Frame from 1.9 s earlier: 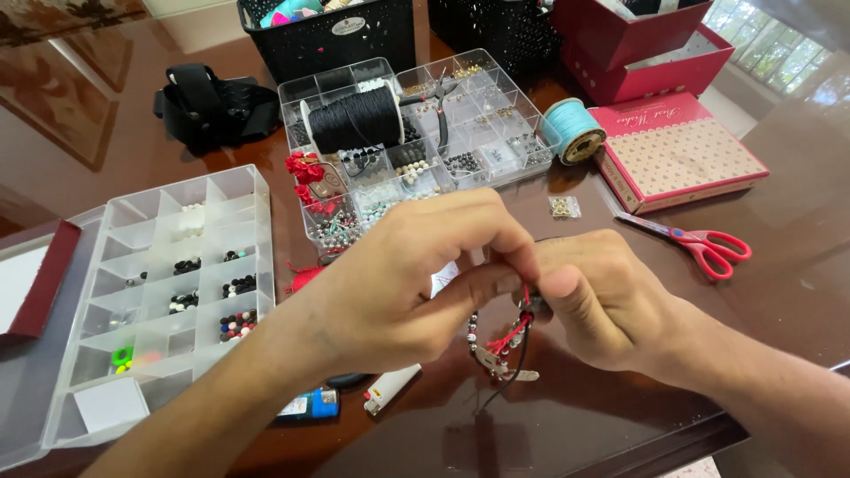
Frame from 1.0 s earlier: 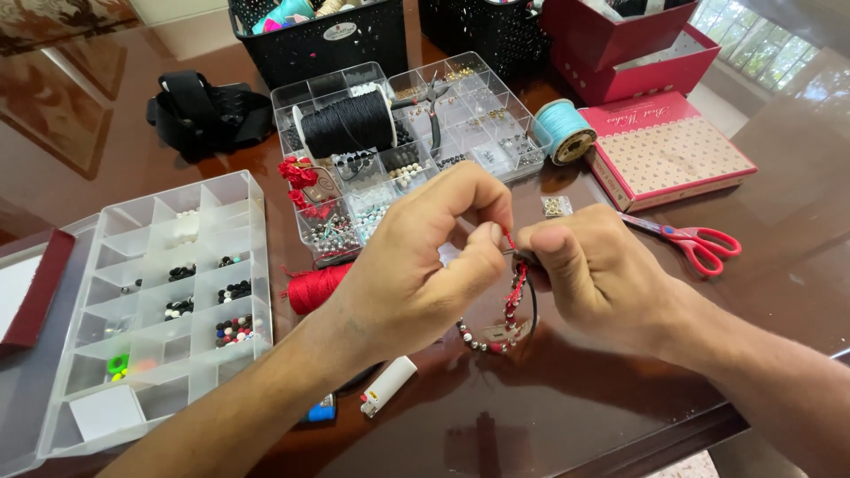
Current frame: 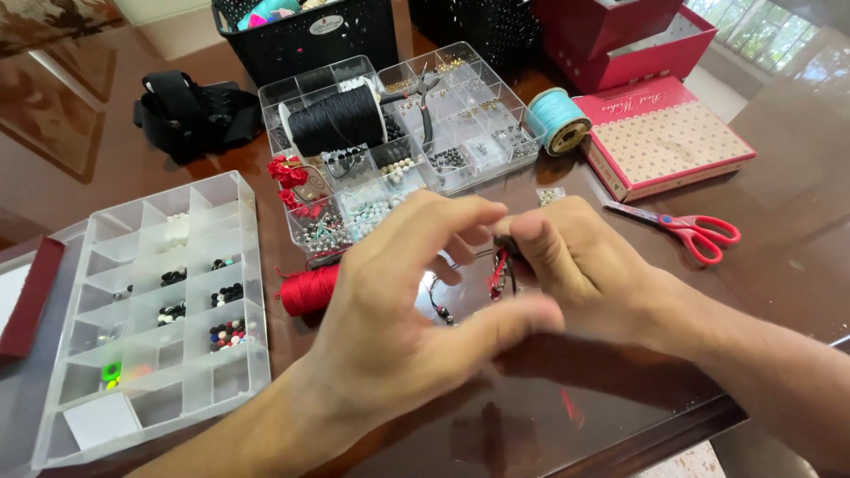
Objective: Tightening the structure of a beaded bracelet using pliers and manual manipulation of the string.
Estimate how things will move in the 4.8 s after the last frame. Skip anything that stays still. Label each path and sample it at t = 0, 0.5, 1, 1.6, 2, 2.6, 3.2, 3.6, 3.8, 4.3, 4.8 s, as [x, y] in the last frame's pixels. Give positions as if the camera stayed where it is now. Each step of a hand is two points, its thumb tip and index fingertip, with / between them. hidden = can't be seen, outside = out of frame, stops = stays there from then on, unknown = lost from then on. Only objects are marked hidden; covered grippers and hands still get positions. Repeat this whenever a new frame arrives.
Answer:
beaded bracelet with black and red cord: [489, 281] [491, 300] [488, 302] [486, 315] [480, 320] [484, 311] [481, 307] [481, 310] [486, 306] [487, 307] [490, 299]
small pliers with black and red handles: [511, 251] [517, 249] [505, 239] [505, 241] [516, 266] [509, 242] [519, 258] [506, 245] [509, 239] [512, 242] [525, 231]
left hand: [556, 326]/[501, 220] [495, 247]/[510, 221] [493, 249]/[506, 223] [502, 268]/[523, 240] [494, 264]/[511, 254] [470, 241]/[501, 240] [484, 241]/[496, 251] [481, 226]/[495, 236] [480, 228]/[493, 236] [474, 220]/[489, 231] [463, 225]/[468, 182]
right hand: [529, 229]/[505, 278] [525, 218]/[526, 290] [518, 235]/[550, 284] [517, 242]/[559, 299] [514, 235]/[518, 315] [519, 245]/[558, 290] [517, 241]/[504, 306] [518, 245]/[555, 291] [524, 242]/[568, 287] [522, 240]/[560, 297] [537, 223]/[560, 301]

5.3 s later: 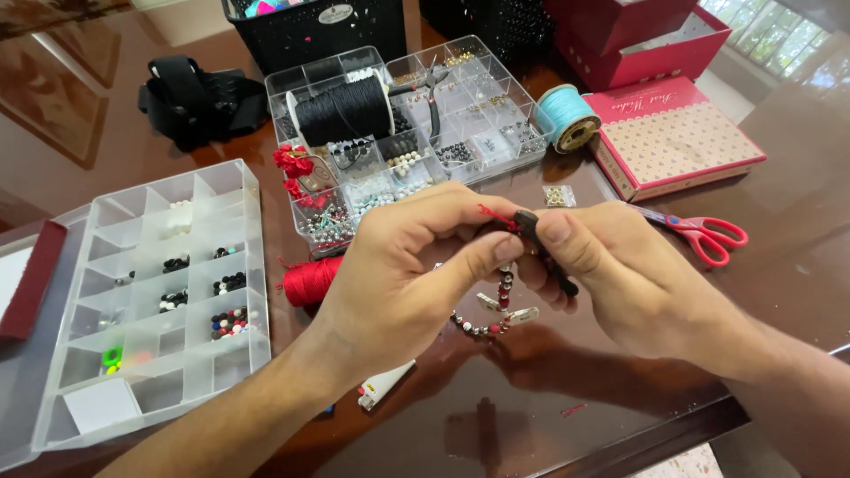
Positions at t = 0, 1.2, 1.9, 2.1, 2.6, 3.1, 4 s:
beaded bracelet with black and red cord: [499, 300] [473, 286] [482, 292] [479, 297] [489, 315] [492, 315] [502, 316]
small pliers with black and red handles: [542, 247] [575, 171] [639, 183] [591, 166] [616, 208] [630, 194] [626, 184]
left hand: [515, 243]/[532, 224] [479, 213]/[493, 191] [507, 238]/[490, 171] [501, 243]/[490, 188] [514, 267]/[513, 231] [506, 259]/[530, 237] [527, 268]/[533, 258]
right hand: [554, 219]/[550, 298] [592, 153]/[587, 213] [541, 199]/[552, 200] [546, 186]/[535, 184] [529, 233]/[533, 232] [548, 220]/[557, 230] [558, 209]/[559, 216]

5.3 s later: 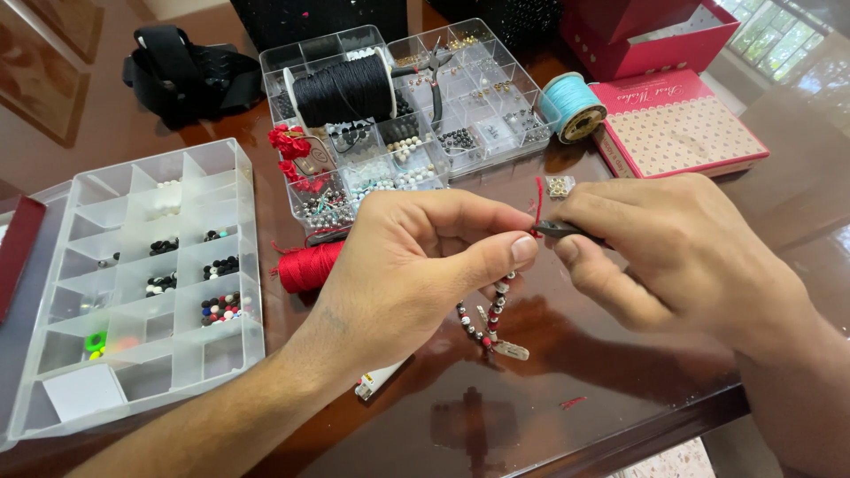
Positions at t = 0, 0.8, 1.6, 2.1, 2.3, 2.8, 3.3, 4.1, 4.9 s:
beaded bracelet with black and red cord: [495, 305] [523, 296] [518, 361] [494, 339] [491, 343] [498, 337] [502, 340] [512, 336] [476, 301]
small pliers with black and red handles: [564, 231] [558, 263] [540, 328] [546, 299] [549, 300] [560, 297] [564, 298] [528, 302] [483, 233]
left hand: [533, 245]/[538, 233] [495, 196]/[539, 217] [535, 231]/[582, 274] [518, 290]/[547, 258] [525, 285]/[540, 276] [535, 274]/[537, 282] [531, 280]/[537, 287] [500, 228]/[560, 247] [502, 191]/[549, 207]
right hand: [563, 240]/[554, 242] [594, 227]/[534, 302] [574, 305]/[540, 296] [550, 274]/[496, 323] [576, 280]/[529, 308] [595, 279]/[528, 307] [590, 287]/[513, 271] [545, 269]/[514, 298] [510, 199]/[443, 254]

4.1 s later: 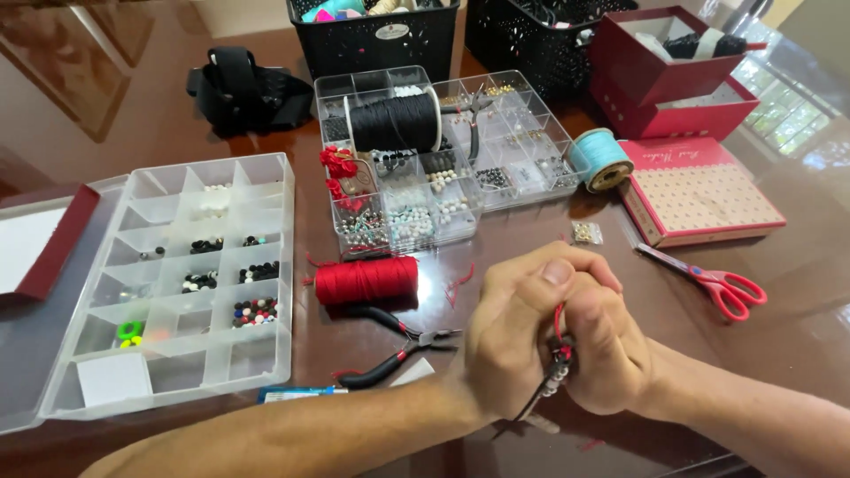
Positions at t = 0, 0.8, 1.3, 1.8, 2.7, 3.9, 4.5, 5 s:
beaded bracelet with black and red cord: [554, 376] [526, 337] [506, 333] [478, 349] [474, 367] [484, 361] [486, 366] [485, 371]
small pliers with black and red handles: [566, 344] [536, 274] [527, 329] [516, 351] [569, 333] [515, 362] stops
left hand: [562, 272]/[610, 296] [566, 239]/[602, 257] [527, 349]/[516, 306] [481, 359]/[484, 333] [487, 376]/[487, 350] [492, 374]/[493, 355] [496, 389]/[497, 349] [495, 391]/[500, 351]
right hand: [588, 314]/[549, 339] [573, 246]/[490, 289] [545, 296]/[530, 359] [513, 358]/[515, 391] [508, 353]/[511, 353] [521, 366]/[520, 403] [527, 365]/[537, 403] [528, 367]/[549, 403]

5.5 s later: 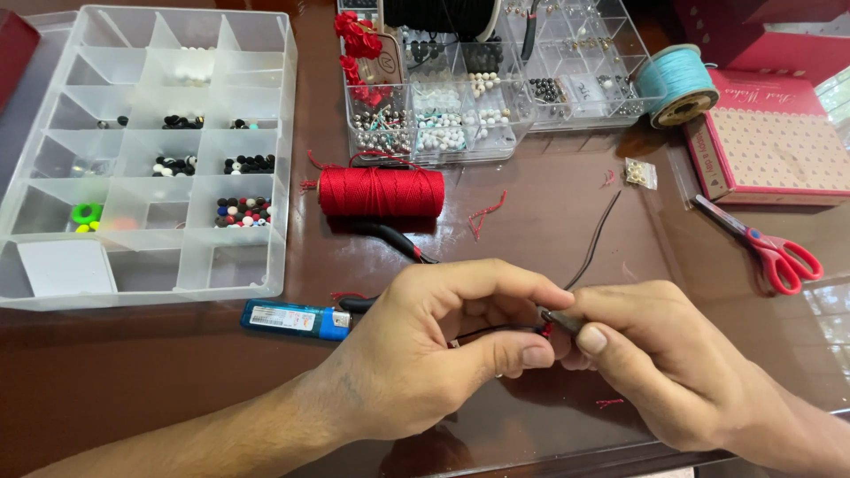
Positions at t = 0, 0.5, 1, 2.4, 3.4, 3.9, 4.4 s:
beaded bracelet with black and red cord: [523, 327] [523, 338] [516, 326] [526, 328] [537, 329] [573, 320] [523, 323]
small pliers with black and red handles: [563, 321] [563, 333] [556, 333] [575, 325] [578, 272] [619, 269] [569, 287]
left hand: [547, 355]/[570, 306] [550, 363]/[574, 323] [541, 350]/[567, 314] [548, 354]/[563, 295] [611, 166]/[686, 249] [656, 169]/[693, 236] [558, 304]/[539, 295]
right hand: [586, 331]/[580, 367] [587, 343]/[606, 379] [572, 334]/[559, 368] [600, 312]/[592, 365] [579, 200]/[530, 259] [624, 191]/[579, 277] [584, 227]/[585, 323]

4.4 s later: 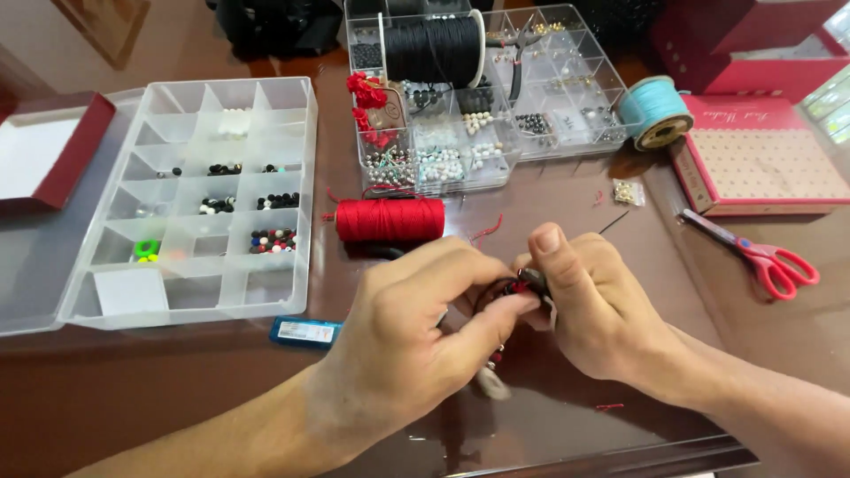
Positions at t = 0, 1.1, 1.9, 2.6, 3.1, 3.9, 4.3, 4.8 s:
beaded bracelet with black and red cord: [502, 319] [483, 327] [480, 333] [482, 329] [487, 320] [495, 308] [503, 298] [497, 304]
small pliers with black and red handles: [537, 285] [588, 219] [573, 293] stops
left hand: [526, 299]/[509, 292] [504, 319]/[505, 287] [507, 321]/[497, 289] [528, 330]/[494, 310] [491, 294]/[498, 296] [479, 303]/[476, 304] [490, 318]/[485, 316] [486, 305]/[477, 305]
right hand: [546, 236]/[563, 322] [584, 187]/[605, 264] [518, 309]/[504, 295] [512, 289]/[508, 306] [515, 289]/[510, 311] [543, 301]/[531, 297] [510, 319]/[519, 302] [519, 289]/[505, 296]

